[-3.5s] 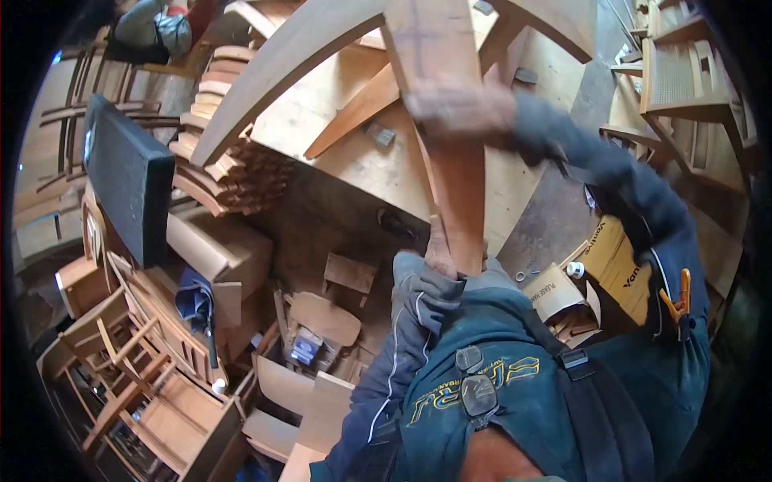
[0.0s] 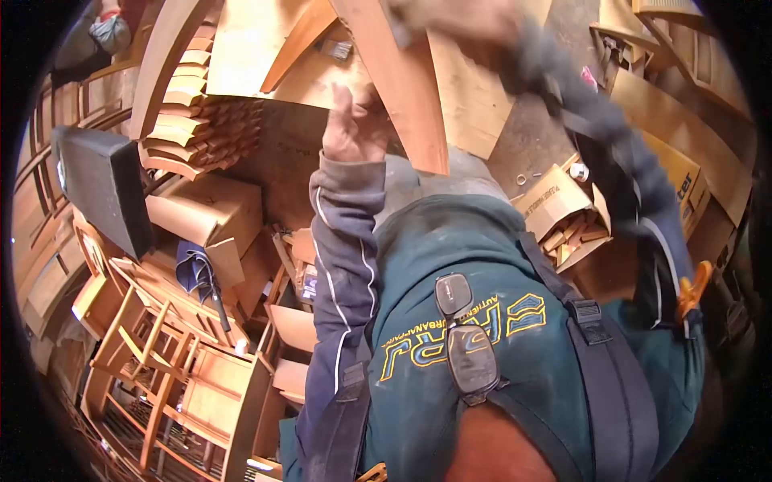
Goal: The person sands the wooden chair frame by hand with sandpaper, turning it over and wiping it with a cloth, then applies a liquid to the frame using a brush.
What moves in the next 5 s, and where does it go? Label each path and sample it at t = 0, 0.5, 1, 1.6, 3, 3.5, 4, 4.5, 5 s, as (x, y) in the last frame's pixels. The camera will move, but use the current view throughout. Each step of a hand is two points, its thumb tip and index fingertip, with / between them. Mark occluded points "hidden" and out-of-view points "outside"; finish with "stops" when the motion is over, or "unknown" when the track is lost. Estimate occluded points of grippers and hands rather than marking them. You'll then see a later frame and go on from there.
wooden chair frame: (356, 18) (359, 9) outside outside outside outside outside outside outside
folded gray sandpaper: (401, 27) outside (520, 73) (569, 122) outside (325, 15) (447, 210) (499, 127) (431, 141)
left hand: (334, 86)/(389, 71) (367, 90)/(392, 78) unknown
right hand: (443, 37)/(432, 36) outside unknown

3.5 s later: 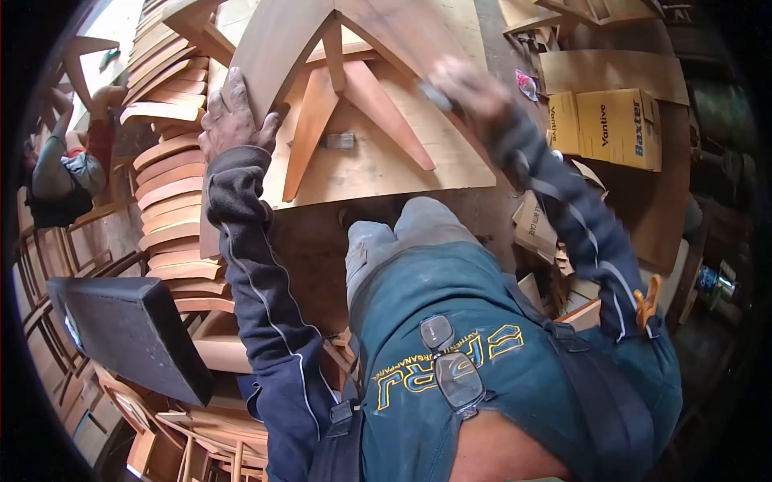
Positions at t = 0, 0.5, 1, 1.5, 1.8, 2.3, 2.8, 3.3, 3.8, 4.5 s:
wooden chair frame: (332, 18) (340, 20) (340, 26) (337, 35) (340, 30) (333, 48) (333, 54) (343, 25) (346, 32) (336, 4)
folded gray sandpaper: (435, 95) (534, 214) (547, 144) (524, 167) (533, 159) (518, 148) (510, 154) (516, 148) (512, 131) (441, 43)
left hand: (275, 111)/(234, 70) (278, 106)/(235, 69) (278, 105)/(233, 70) (275, 106)/(234, 68) (279, 106)/(236, 68) (280, 105)/(234, 69) (280, 104)/(235, 67) (271, 108)/(232, 68) (256, 114)/(232, 68) (265, 121)/(234, 72)
right hand: (451, 90)/(440, 76) (547, 217)/(544, 203) (539, 146)/(545, 126) (537, 186)/(523, 162) (542, 168)/(537, 149) (527, 163)/(513, 145) (505, 174)/(513, 150) (517, 170)/(519, 141) (517, 144)/(515, 127) (455, 56)/(440, 39)

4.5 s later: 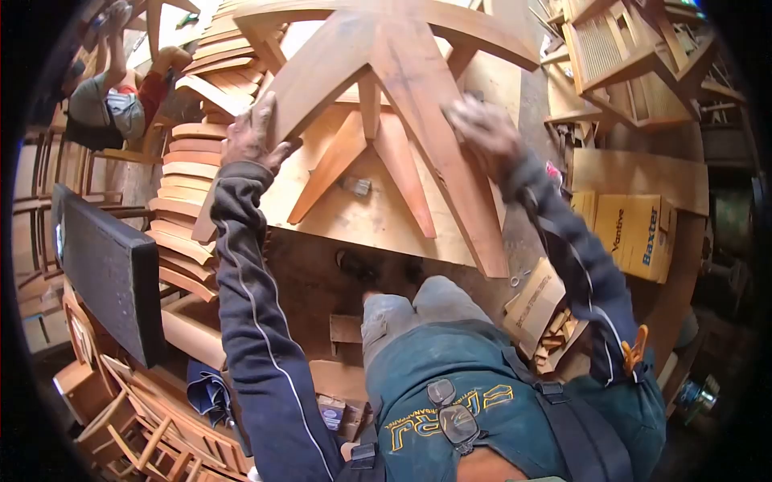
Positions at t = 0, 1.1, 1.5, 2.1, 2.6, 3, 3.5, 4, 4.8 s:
wooden chair frame: (372, 58) (366, 85) (371, 86) (376, 100) (367, 68) (357, 56) (365, 50) (363, 51) (323, 47)
folded gray sandpaper: (452, 117) (486, 217) (497, 259) (494, 314) (491, 345) (390, 263) (379, 231) (381, 215) (429, 145)
left hand: (283, 145)/(269, 93) (285, 137)/(271, 92) (286, 137)/(270, 93) (289, 139)/(269, 94) (297, 136)/(271, 88) (293, 141)/(267, 91) (294, 142)/(262, 87) (272, 154)/(241, 94) (228, 226)/(227, 152)
right hand: (464, 132)/(451, 112) (445, 93)/(435, 90) (501, 274)/(496, 260) (462, 118)/(447, 97) (503, 342)/(503, 334) (402, 252)/(399, 244) (373, 230)/(380, 218) (382, 231)/(377, 211) (418, 162)/(429, 141)

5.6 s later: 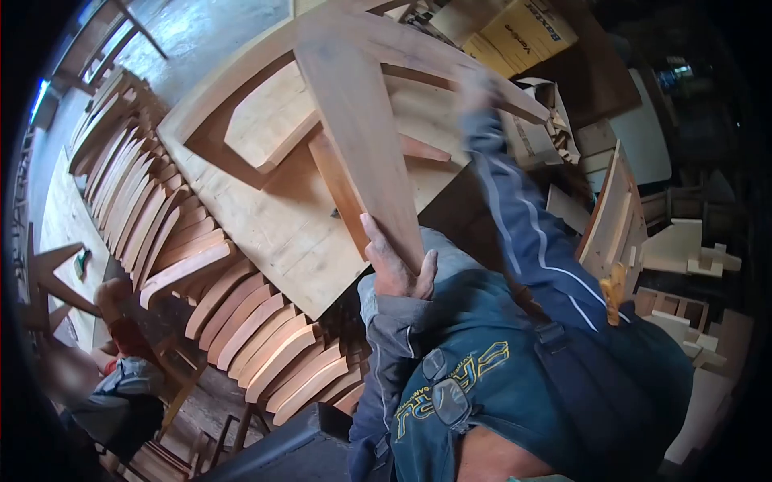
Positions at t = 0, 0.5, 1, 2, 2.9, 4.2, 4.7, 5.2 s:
wooden chair frame: (356, 63) (363, 63) (354, 65) (350, 49) (353, 51) (336, 66) stops
folded gray sandpaper: (462, 77) (539, 115) (325, 40) outside hidden (229, 85) (184, 138) (187, 129)
left hand: (431, 257)/(363, 221) (431, 257)/(366, 221) (433, 256)/(359, 220) (418, 233)/(358, 193) (417, 215)/(355, 180) (415, 220)/(354, 187) (408, 225)/(351, 196) (412, 226)/(356, 191)
right hand: (451, 83)/(450, 80) (536, 116)/(538, 106) (330, 54)/(320, 36) (380, 3)/outside (354, 13)/(345, 8) (250, 85)/(234, 80) (223, 120)/(208, 112) (226, 125)/(209, 115)

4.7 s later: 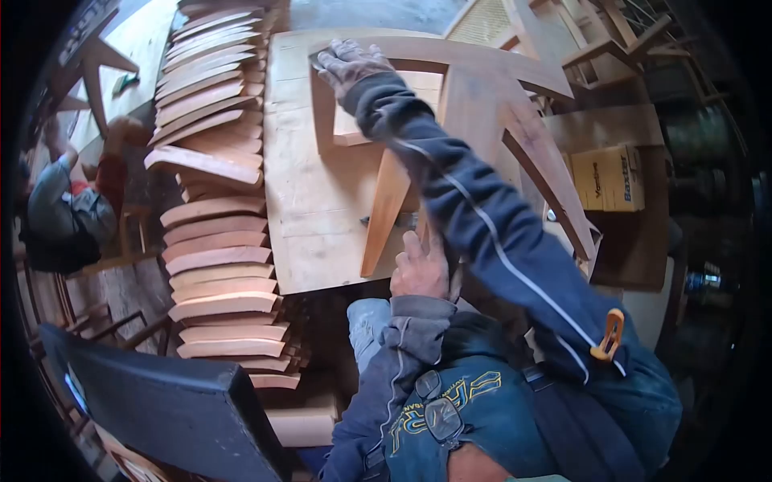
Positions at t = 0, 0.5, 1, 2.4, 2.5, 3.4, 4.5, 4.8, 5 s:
folded gray sandpaper: (321, 58) (330, 53) (382, 57) (328, 50) (315, 55) (525, 80) (562, 95) (557, 96) (530, 52)
left hand: (449, 272)/(426, 216) (450, 275)/(434, 215) (456, 272)/(437, 212) (450, 268)/(433, 211) (448, 269)/(434, 216) (459, 274)/(443, 211) (471, 261)/(452, 204) (472, 258)/(456, 198) (468, 261)/(450, 201)
right hand: (364, 73)/(356, 56) (363, 79)/(355, 60) (401, 75)/(394, 54) (330, 69)/(324, 59) (327, 73)/(318, 63) (520, 82)/(517, 69) (561, 91)/(558, 80) (562, 93)/(558, 83) (537, 42)/(533, 36)

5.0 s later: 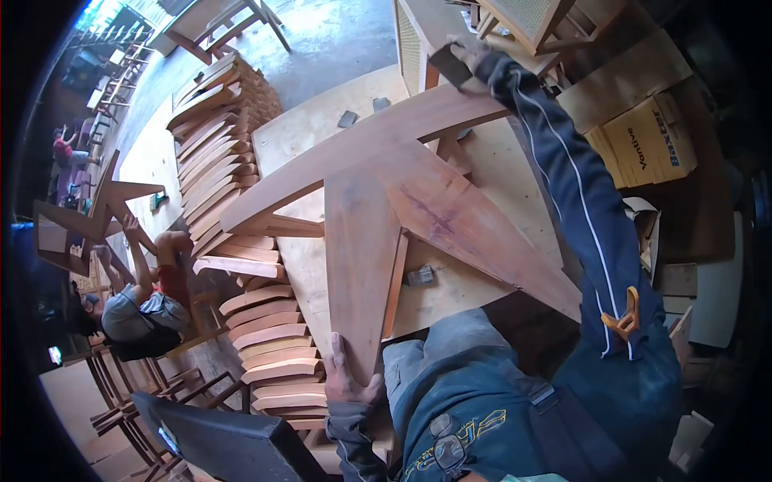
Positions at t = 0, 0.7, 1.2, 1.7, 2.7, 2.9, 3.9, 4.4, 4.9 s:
wooden chair frame: (380, 193) (375, 194) (378, 197) (379, 201) (363, 225) (366, 228) (373, 201) (377, 199) (373, 210)
folded gray sandpaper: (450, 64) (490, 84) (485, 104) (479, 107) (468, 91) (302, 164) (510, 91) (493, 96) (410, 122)
right hand: (448, 48)/(446, 38) (478, 75)/(467, 65) (489, 106)/(481, 94) (478, 112)/(474, 102) (437, 115)/(431, 106) (339, 170)/(331, 162) (469, 103)/(464, 96) (461, 95)/(455, 89) (390, 154)/(382, 150)

